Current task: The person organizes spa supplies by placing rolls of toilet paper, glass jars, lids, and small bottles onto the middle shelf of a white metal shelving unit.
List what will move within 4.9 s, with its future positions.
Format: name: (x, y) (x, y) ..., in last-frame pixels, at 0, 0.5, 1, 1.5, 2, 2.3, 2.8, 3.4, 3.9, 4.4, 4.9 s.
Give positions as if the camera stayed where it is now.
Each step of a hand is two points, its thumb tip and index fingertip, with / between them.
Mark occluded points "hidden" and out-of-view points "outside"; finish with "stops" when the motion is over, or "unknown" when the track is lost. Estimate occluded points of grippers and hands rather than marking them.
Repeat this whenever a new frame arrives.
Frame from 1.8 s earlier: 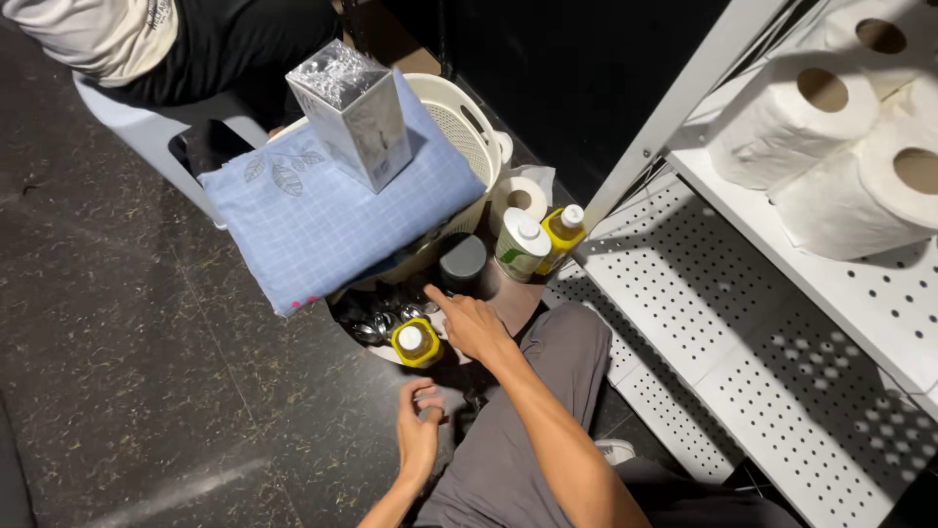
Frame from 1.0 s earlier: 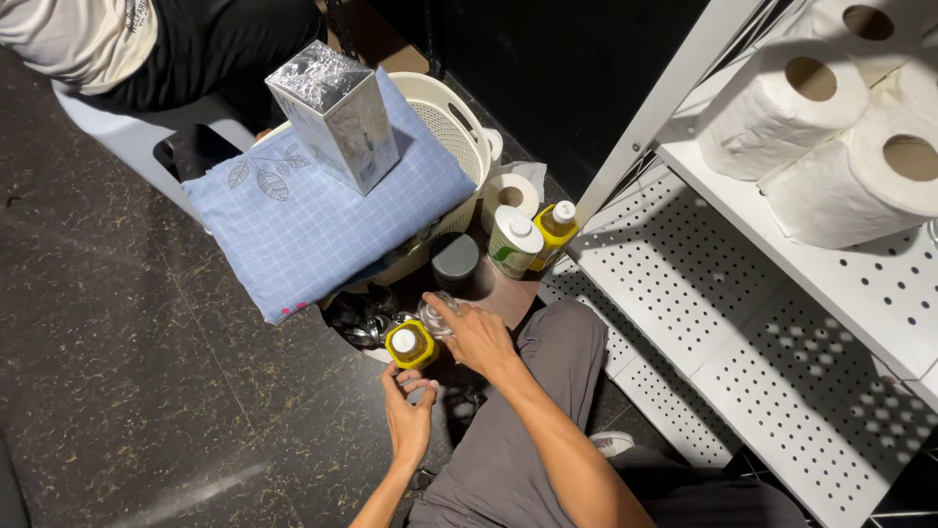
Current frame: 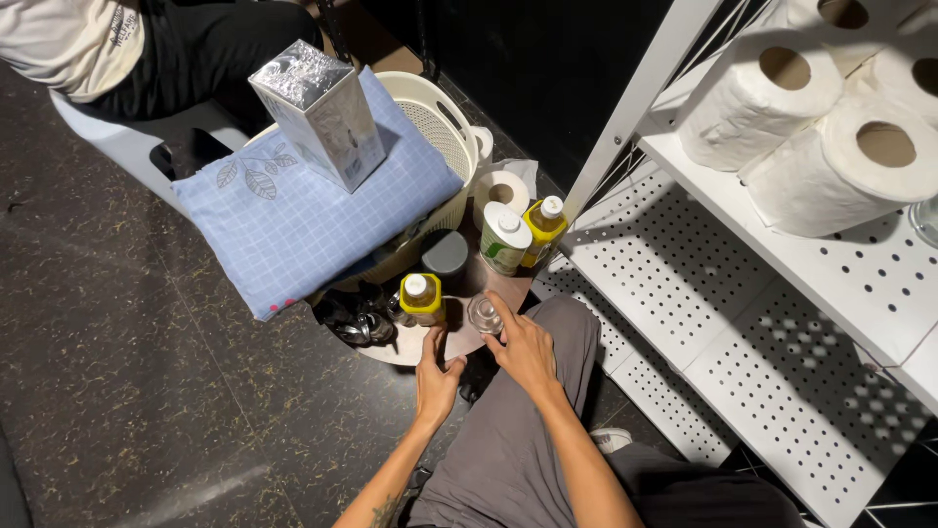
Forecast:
small clear glass jar: (485, 314) (487, 311) (627, 345) outside outside (922, 291) stops
round black lidded jar: (444, 254) (444, 254) (444, 254) (444, 254) (444, 254) (444, 254) (444, 254) (444, 254) (444, 254) (456, 264) (667, 381)
left hand: (460, 356)/(438, 323) (474, 359)/(461, 319) (635, 372)/(633, 317) outside outside (839, 346)/(890, 307) (562, 419)/(576, 381) (536, 387)/(554, 375) (488, 340)/(460, 288) (473, 340)/(448, 292) (649, 398)/(651, 345)
right hand: (487, 337)/(489, 292) (483, 338)/(495, 294) (617, 364)/(662, 329) outside outside outside (556, 411)/(548, 373) (548, 383)/(541, 359) (450, 290)/(453, 248) (456, 293)/(463, 273) (652, 403)/(681, 389)

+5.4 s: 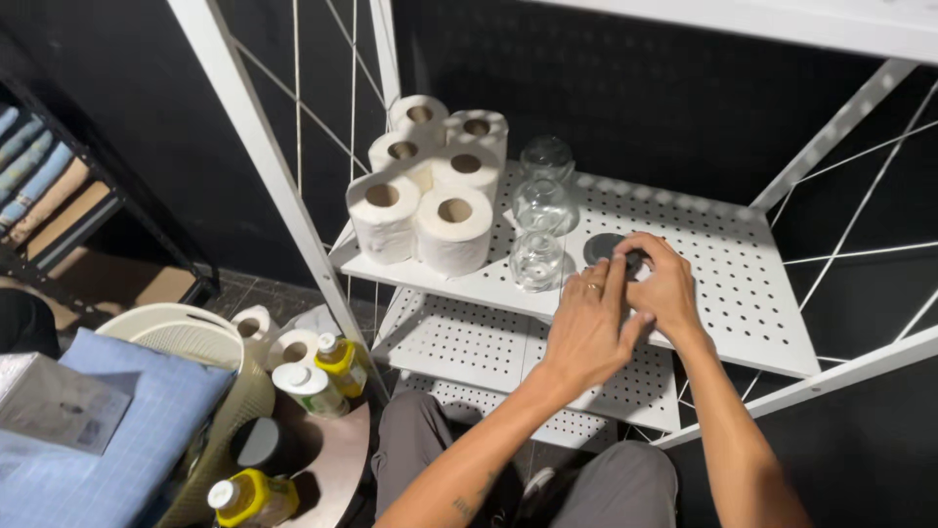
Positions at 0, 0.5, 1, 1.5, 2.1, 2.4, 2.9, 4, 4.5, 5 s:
round black lidded jar: (608, 254) (607, 196) (598, 189) (592, 195) stops
round black lidded jar: (256, 441) (256, 441) (256, 441) (256, 441) (256, 441) (256, 441) (277, 442) (461, 447) (614, 335) (607, 266)
left hand: (652, 316)/(620, 258) (644, 238)/(611, 209) (644, 239)/(612, 210) (642, 244)/(612, 209) (426, 461)/(441, 445) (307, 479)/(305, 447) (284, 445)/(263, 433) (453, 475)/(463, 420) (603, 373)/(619, 313) (612, 311)/(609, 262)
right hand: (611, 271)/(620, 251) (604, 209)/(613, 188) (605, 206)/(607, 187) (603, 205)/(611, 186) (452, 444)/(445, 436) (325, 504)/(320, 491) (280, 444)/(279, 430) (473, 451)/(474, 429) (616, 379)/(639, 325) (614, 293)/(613, 265)

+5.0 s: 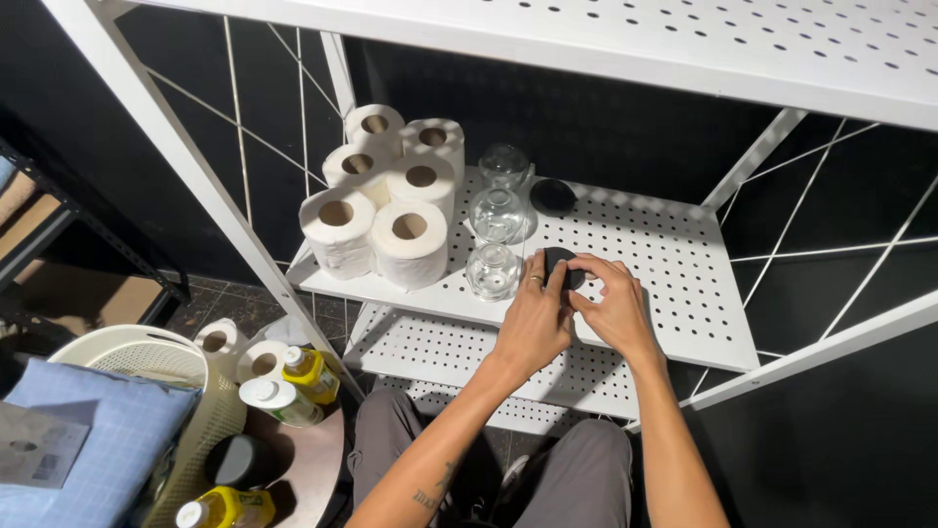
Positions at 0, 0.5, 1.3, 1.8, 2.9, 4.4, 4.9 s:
yellow bottle with white cap: (226, 509) (226, 509) (226, 509) (219, 524) (322, 444) (260, 403) (260, 403)
white bottle with green label: (278, 400) (278, 400) (278, 400) (278, 400) (289, 414) (292, 447) (292, 431)
round black lidded jar: (560, 268) (554, 245) stops
left hand: (565, 313)/(562, 265) (578, 311)/(565, 266) (364, 486)/(350, 446) outside (270, 443)/(271, 398) (272, 472)/(269, 436) (259, 459)/(265, 417)
right hand: (569, 294)/(566, 267) (569, 271)/(563, 251) (375, 458)/(364, 453) outside/(187, 502) (304, 469)/(304, 422) (298, 425)/(282, 422) (297, 444)/(290, 415)

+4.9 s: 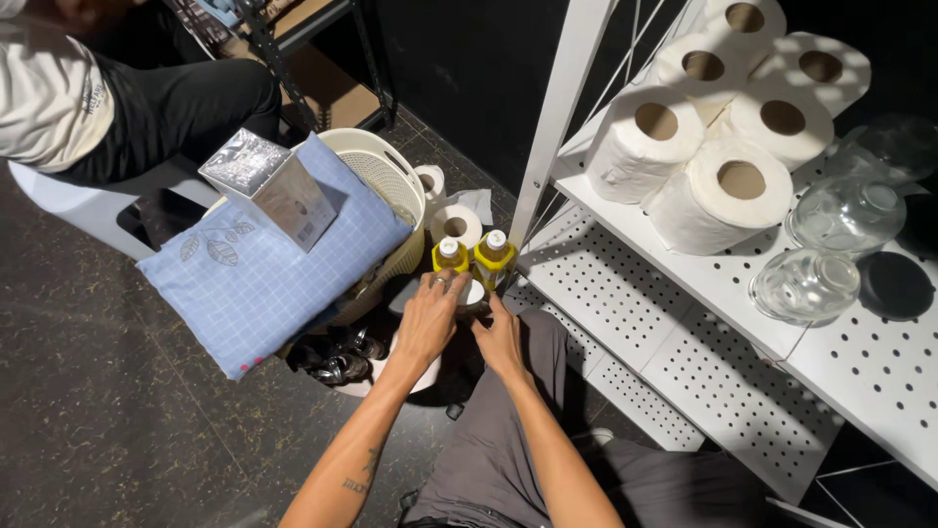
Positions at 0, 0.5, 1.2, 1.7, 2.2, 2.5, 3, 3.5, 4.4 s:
round black lidded jar: (403, 296) (403, 296) (409, 298) (412, 303) (477, 374) (660, 398) (873, 364) (865, 348) (860, 354)
left hand: (445, 308)/(466, 277) (465, 302)/(478, 273) (421, 327)/(400, 288) (408, 314)/(393, 284) (464, 369)/(463, 343) (650, 406)/(661, 367) (885, 451)/(913, 360) (852, 442)/(886, 359) (430, 342)/(392, 312)
right hand: (476, 313)/(478, 285) (489, 311)/(501, 280) (428, 333)/(424, 295) (420, 331)/(419, 300) (475, 402)/(498, 366) (649, 429)/(699, 403) (852, 393)/(917, 379) (849, 380)/(904, 368) (444, 367)/(446, 312)

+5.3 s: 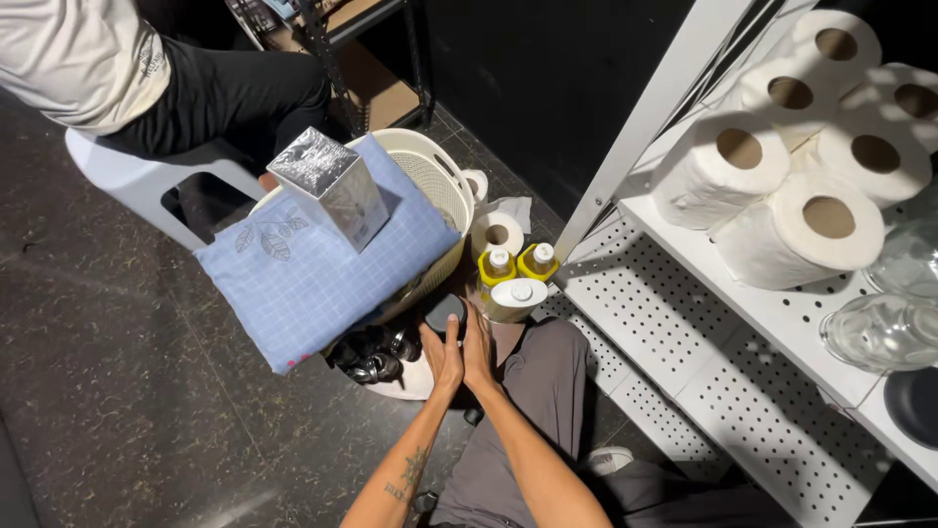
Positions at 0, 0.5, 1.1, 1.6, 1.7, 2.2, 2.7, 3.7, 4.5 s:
round black lidded jar: (444, 315) (471, 340) (486, 346) (619, 411) (697, 441) outside outside hidden hidden
round black lidded jar: hidden hidden hidden (496, 352) (496, 352) (496, 352) (496, 352) (496, 352) (482, 364)
left hand: (451, 312)/(431, 313) (474, 345)/(447, 326) (477, 356)/(467, 326) (602, 411)/(604, 389) (683, 443)/(687, 420) outside outside outside (482, 398)/(495, 355)
right hand: (450, 325)/(462, 297) (466, 365)/(491, 326) (487, 357)/(490, 335) (606, 436)/(631, 414) (672, 463)/(712, 447) outside outside outside (500, 403)/(503, 354)

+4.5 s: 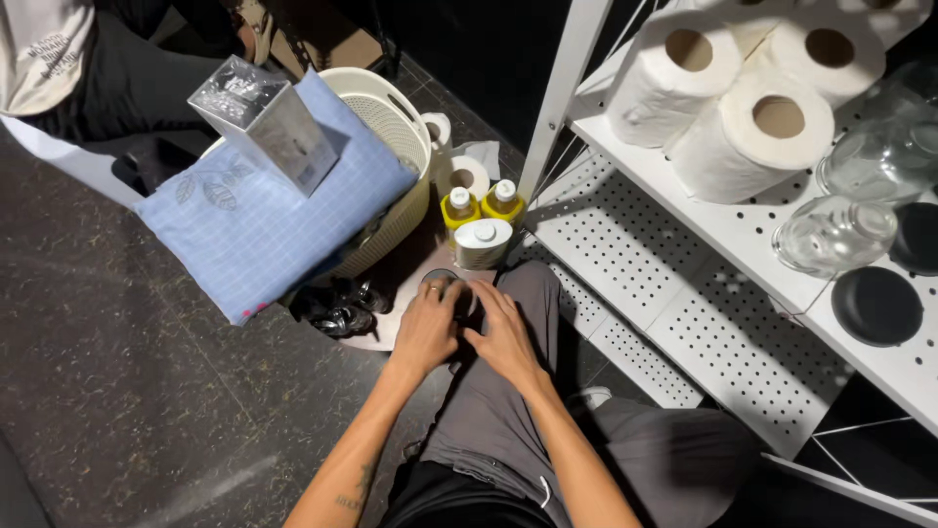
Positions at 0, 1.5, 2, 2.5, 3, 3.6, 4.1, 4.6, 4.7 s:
round black lidded jar: (447, 290) outside outside outside (928, 238) stops
round black lidded jar: hidden hidden hidden hidden (468, 295) (462, 308) (510, 330) (806, 447) outside
left hand: (451, 326)/(462, 283) outside (917, 274)/outside (930, 271)/outside (573, 403)/(605, 378) (443, 324)/(454, 276) (491, 352)/(493, 298) (734, 445)/(765, 375) (838, 476)/(870, 404)
right hand: (469, 329)/(469, 280) outside outside outside (564, 402)/(560, 392) (461, 336)/(463, 290) (498, 353)/(511, 315) (748, 431)/(763, 400) (845, 453)/(866, 417)

